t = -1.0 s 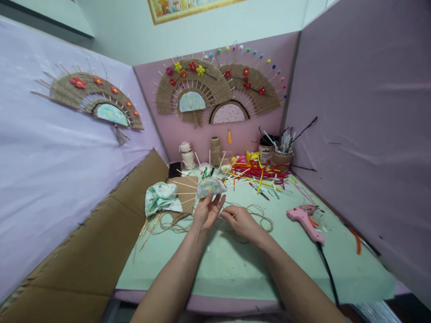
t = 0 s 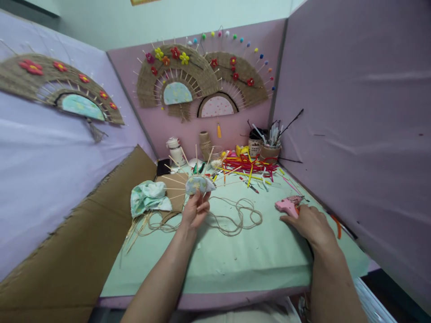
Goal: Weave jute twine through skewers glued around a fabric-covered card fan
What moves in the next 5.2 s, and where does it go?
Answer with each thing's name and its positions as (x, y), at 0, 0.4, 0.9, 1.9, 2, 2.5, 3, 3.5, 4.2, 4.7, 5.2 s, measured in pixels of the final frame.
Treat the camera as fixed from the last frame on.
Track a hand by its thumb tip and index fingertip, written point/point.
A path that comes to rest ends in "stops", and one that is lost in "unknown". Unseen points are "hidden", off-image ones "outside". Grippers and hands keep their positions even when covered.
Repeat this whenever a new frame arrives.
fabric-covered card fan with skewers: (200, 184) (200, 185) (203, 191) (205, 195) (205, 195) (205, 195) (205, 194) (205, 193) stops
pink hot glue gun: (290, 209) (291, 196) (260, 215) (255, 213) (254, 213) (256, 214) (256, 212) (256, 211) (254, 211) stops
left hand: (199, 188)/(199, 184) (201, 190)/(199, 189) (204, 197)/(202, 197) (207, 200)/(205, 199) (207, 200)/(205, 200) (207, 201)/(205, 200) (206, 199)/(205, 199) (205, 198)/(204, 198) (203, 197)/(202, 199) stops
right hand: (284, 214)/(299, 213) (290, 205)/(286, 205) (264, 224)/(251, 229) (257, 223)/(244, 220) (257, 223)/(245, 221) (257, 223)/(247, 224) (257, 223)/(248, 223) (258, 222)/(249, 225) stops

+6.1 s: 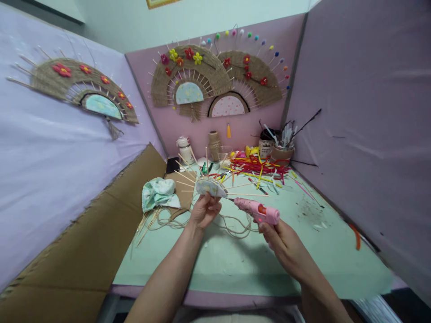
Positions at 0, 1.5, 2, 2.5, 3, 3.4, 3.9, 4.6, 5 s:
left hand: (209, 192)/(209, 191) (220, 193)/(214, 185) (221, 193)/(215, 186) (217, 191)/(211, 187) (217, 190)/(212, 187) (217, 190)/(212, 187) (214, 188)/(211, 187) (206, 185)/(201, 181) (217, 190)/(213, 184)

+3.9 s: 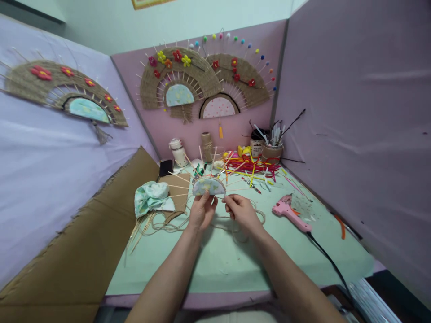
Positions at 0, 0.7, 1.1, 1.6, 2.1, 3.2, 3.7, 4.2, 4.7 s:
fabric-covered card fan with skewers: (208, 186) (197, 184) (207, 188) (210, 190) (211, 190) (209, 186) (207, 186) (210, 187) (205, 184)
left hand: (208, 190)/(205, 188) (200, 187)/(194, 183) (210, 191)/(207, 185) (215, 193)/(210, 185) (216, 193)/(212, 186) (213, 191)/(207, 184) (209, 190)/(204, 184) (212, 191)/(207, 185) (207, 189)/(202, 184)
right hand: (224, 196)/(223, 203) (224, 193)/(225, 193) (225, 197)/(225, 181) (227, 196)/(224, 180) (227, 195)/(223, 182) (231, 193)/(234, 175) (227, 195)/(229, 179) stops

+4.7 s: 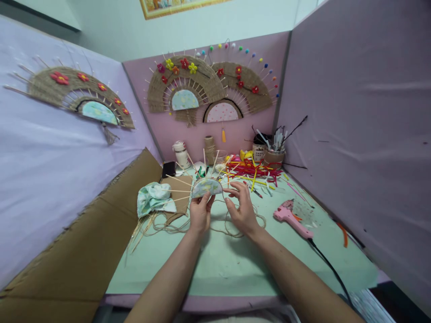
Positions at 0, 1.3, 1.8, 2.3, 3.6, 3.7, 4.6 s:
fabric-covered card fan with skewers: (207, 187) (204, 186) (202, 186) (202, 185) (219, 196) (220, 197) (222, 200)
left hand: (209, 191)/(204, 186) (204, 189)/(204, 185) (199, 188)/(202, 183) (201, 189)/(204, 181) (214, 196)/(222, 193) (215, 197)/(223, 194) (222, 201)/(224, 201)
right hand: (229, 198)/(232, 183) (230, 198)/(229, 200) (221, 203)/(225, 197) (221, 207)/(221, 208) (232, 192)/(233, 194) (231, 192)/(232, 195) (228, 194)/(232, 194)

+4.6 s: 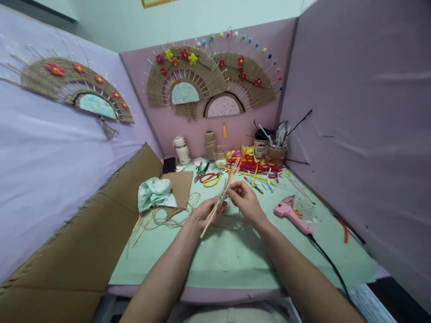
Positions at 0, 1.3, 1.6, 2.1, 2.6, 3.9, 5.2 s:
fabric-covered card fan with skewers: (222, 196) (222, 190) (212, 186) (207, 182) (200, 180) (209, 183) (209, 183)
pink hot glue gun: (291, 215) (291, 215) (291, 215) (285, 210) (286, 211) (227, 227) (228, 226)
left hand: (222, 197)/(224, 196) (222, 195)/(221, 186) (213, 194)/(211, 183) (208, 193)/(206, 179) (202, 190)/(199, 176) (207, 195)/(206, 181) (207, 195)/(206, 181)
right hand: (228, 189)/(232, 189) (228, 193)/(230, 194) (226, 206)/(226, 202) (283, 208)/(294, 207) (283, 212)/(290, 214) (231, 240)/(229, 227) (231, 239)/(229, 228)

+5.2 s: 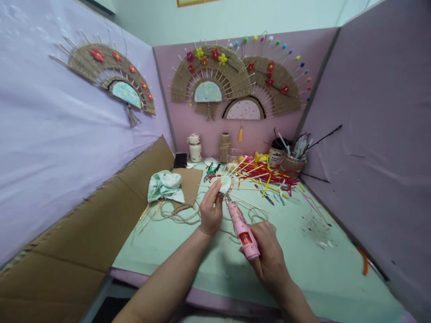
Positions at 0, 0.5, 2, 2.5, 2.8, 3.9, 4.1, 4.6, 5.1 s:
fabric-covered card fan with skewers: (224, 184) (224, 184) (222, 183) (227, 184) (228, 185) (209, 172) (208, 166) (211, 168) (209, 173)
loose length of jute twine: (253, 214) (253, 214) (230, 226) (232, 228) (232, 229) (225, 213) (224, 213) (227, 216) (228, 217)
pink hot glue gun: (243, 231) (245, 231) (292, 225) stops
left hand: (220, 195)/(222, 181) (220, 195)/(221, 181) (219, 195)/(221, 182) (222, 196)/(225, 184) (224, 197)/(227, 185) (203, 170)/(206, 165) (201, 160)/(204, 156) (205, 163)/(209, 160) (201, 167)/(205, 164)
right hand: (243, 245)/(241, 233) (244, 244)/(242, 232) (229, 200)/(228, 201) (233, 195)/(232, 197) (235, 195)/(234, 196) (207, 165)/(212, 171) (205, 157)/(210, 163) (212, 162)/(214, 165) (214, 166)/(214, 169)

